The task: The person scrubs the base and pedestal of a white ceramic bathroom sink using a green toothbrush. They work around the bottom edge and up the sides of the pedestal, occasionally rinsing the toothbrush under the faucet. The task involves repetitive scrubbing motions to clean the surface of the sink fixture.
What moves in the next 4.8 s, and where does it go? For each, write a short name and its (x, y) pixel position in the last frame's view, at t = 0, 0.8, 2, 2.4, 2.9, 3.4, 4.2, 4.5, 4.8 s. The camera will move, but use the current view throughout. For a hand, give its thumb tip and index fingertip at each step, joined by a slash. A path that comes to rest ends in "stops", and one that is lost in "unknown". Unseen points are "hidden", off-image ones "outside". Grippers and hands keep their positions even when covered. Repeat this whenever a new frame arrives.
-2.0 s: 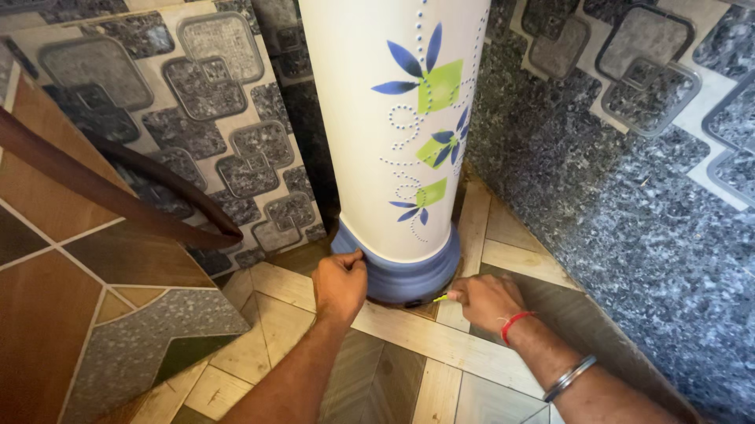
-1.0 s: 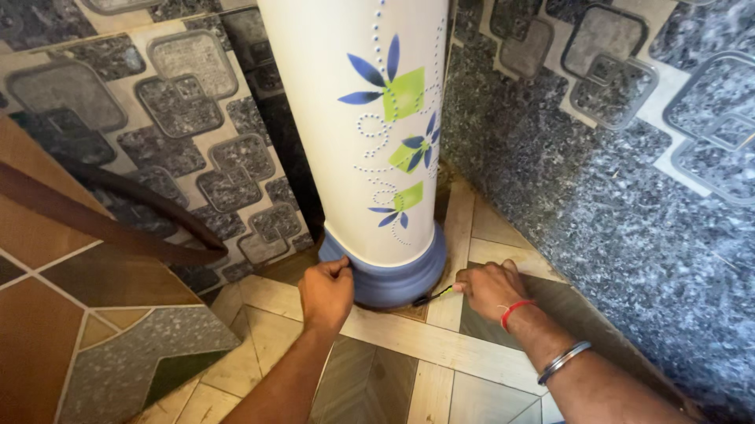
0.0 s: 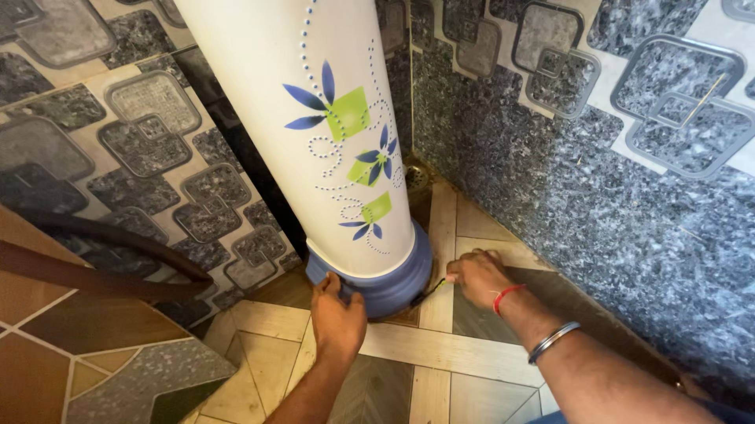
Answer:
green and black toothbrush: (441, 281) (437, 277) (419, 278) (417, 280) (425, 286) (428, 283) (428, 288) (420, 274) (421, 277)
left hand: (354, 295)/(331, 274) (366, 283)/(329, 274) (394, 301)/(397, 264) (389, 299)/(400, 271) (389, 297)/(400, 269) (388, 300)/(401, 271) (388, 300)/(400, 269) (387, 299)/(392, 276) (388, 296)/(392, 273)
right hand: (451, 277)/(452, 281) (447, 271)/(448, 272) (420, 282)/(398, 298) (416, 285)/(403, 303) (423, 298)/(409, 303) (426, 286)/(423, 308) (428, 293)/(415, 315) (421, 277)/(411, 304) (421, 279)/(412, 304)

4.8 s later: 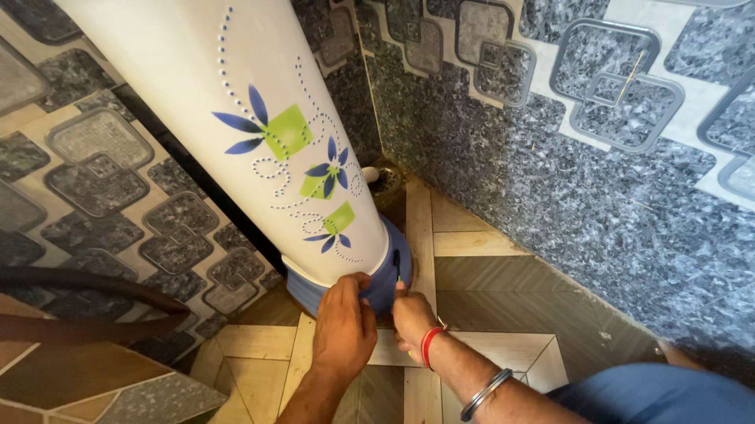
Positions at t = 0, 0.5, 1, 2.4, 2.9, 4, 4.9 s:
green and black toothbrush: (399, 279) (399, 287) (395, 298) (414, 267) (405, 263) (415, 259) (413, 257)
left hand: (363, 304)/(365, 281) (363, 305)/(366, 281) (362, 304)/(367, 280) (367, 303)/(370, 277) (378, 300)/(380, 262) (391, 287)/(385, 256) (383, 289)/(386, 259)
right hand: (399, 281)/(393, 308) (399, 287)/(386, 312) (394, 294)/(380, 319) (415, 269)/(411, 292) (409, 267)/(402, 289) (420, 262)/(417, 282) (415, 260)/(412, 275)

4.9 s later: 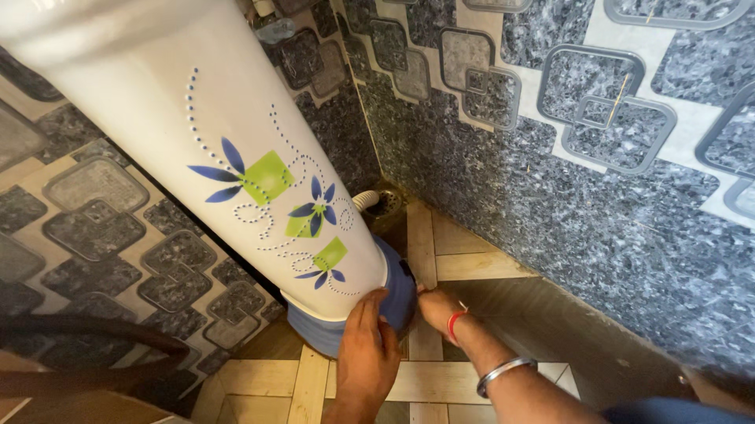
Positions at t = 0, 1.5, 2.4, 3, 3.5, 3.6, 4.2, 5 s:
green and black toothbrush: (415, 283) (401, 267) (398, 260) (403, 258) (385, 244) (386, 244) (383, 281) (378, 330)
left hand: (381, 323)/(382, 291) (396, 320)/(392, 276) (394, 321)/(394, 278) (391, 320)/(397, 279) (388, 321)/(397, 281) (388, 320)/(398, 282) (375, 315)/(387, 289) (317, 309)/(321, 301)
right hand: (418, 286)/(415, 301) (401, 263)/(404, 279) (394, 256)/(404, 274) (407, 256)/(422, 267) (388, 243)/(391, 255) (389, 241)/(394, 257) (415, 262)/(419, 275) (387, 340)/(392, 356)

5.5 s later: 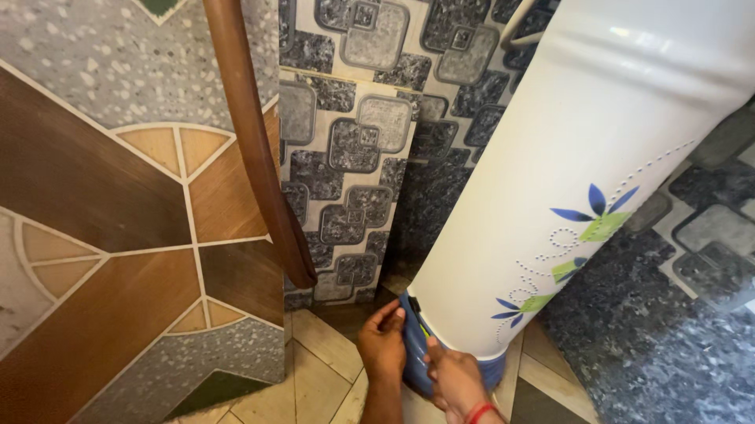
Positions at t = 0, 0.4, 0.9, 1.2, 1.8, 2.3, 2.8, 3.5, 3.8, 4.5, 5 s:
green and black toothbrush: (427, 332) (422, 325) (426, 326) (431, 318) (419, 322) (433, 293) (422, 322) (439, 293) (426, 321) (441, 303) (443, 313)
left hand: (401, 311)/(397, 302) (393, 303)/(394, 295) (389, 301)/(396, 290) (391, 302)/(398, 288) (382, 301)/(394, 288) (384, 302)/(392, 285) (381, 303)/(390, 287) (393, 292)/(401, 278) stops
right hand: (432, 342)/(430, 364) (427, 329)/(426, 346) (433, 332)/(432, 350) (437, 321)/(437, 337) (424, 325)/(422, 342) (440, 296)/(438, 315) (429, 326)/(425, 346) (447, 300)/(445, 320) (431, 326)/(429, 345) (448, 309)/(447, 333) (449, 320)/(450, 342)

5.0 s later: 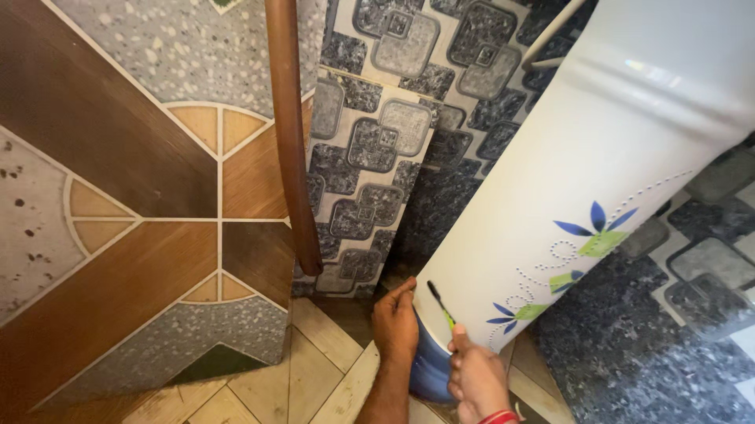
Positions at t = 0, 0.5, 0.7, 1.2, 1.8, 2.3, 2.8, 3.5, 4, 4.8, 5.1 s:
green and black toothbrush: (451, 322) (450, 327) (436, 345) (471, 312) (439, 348) (476, 321) (446, 358) (464, 359) (471, 342) (458, 365) (509, 334)
right hand: (456, 329)/(453, 350) (456, 332)/(453, 356) (442, 352)/(438, 374) (479, 321)/(474, 342) (444, 355)/(442, 378) (486, 328)/(480, 352) (455, 365)/(452, 388) (474, 365)/(477, 393) (485, 350)/(483, 377) (468, 372)/(470, 399) (522, 344)/(518, 374)

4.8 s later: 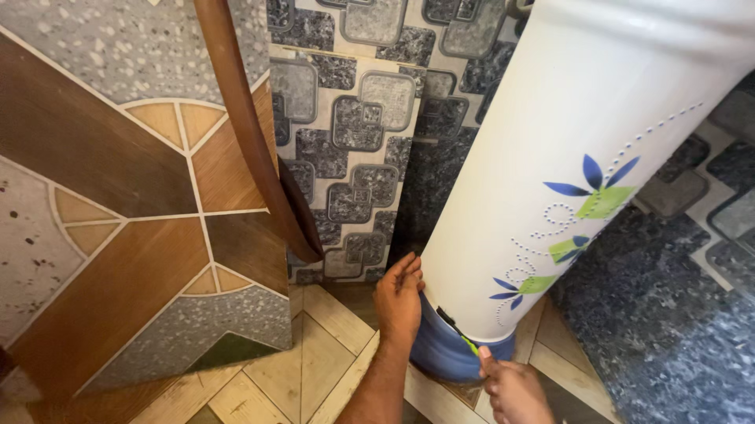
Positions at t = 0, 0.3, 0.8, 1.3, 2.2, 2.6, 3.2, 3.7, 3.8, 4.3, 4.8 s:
green and black toothbrush: (471, 344) (516, 309) (489, 351) (525, 315) (520, 310) (486, 345) (489, 330) (519, 302) (525, 298) (457, 353) (454, 359)
right hand: (481, 350)/(485, 377) (530, 319)/(527, 351) (504, 357)/(511, 368) (547, 329)/(550, 334) (542, 327)/(543, 333) (502, 350)/(511, 361) (504, 339)/(511, 351) (534, 314)/(541, 329) (544, 313)/(549, 329) (466, 362)/(461, 384) (464, 370)/(451, 372)

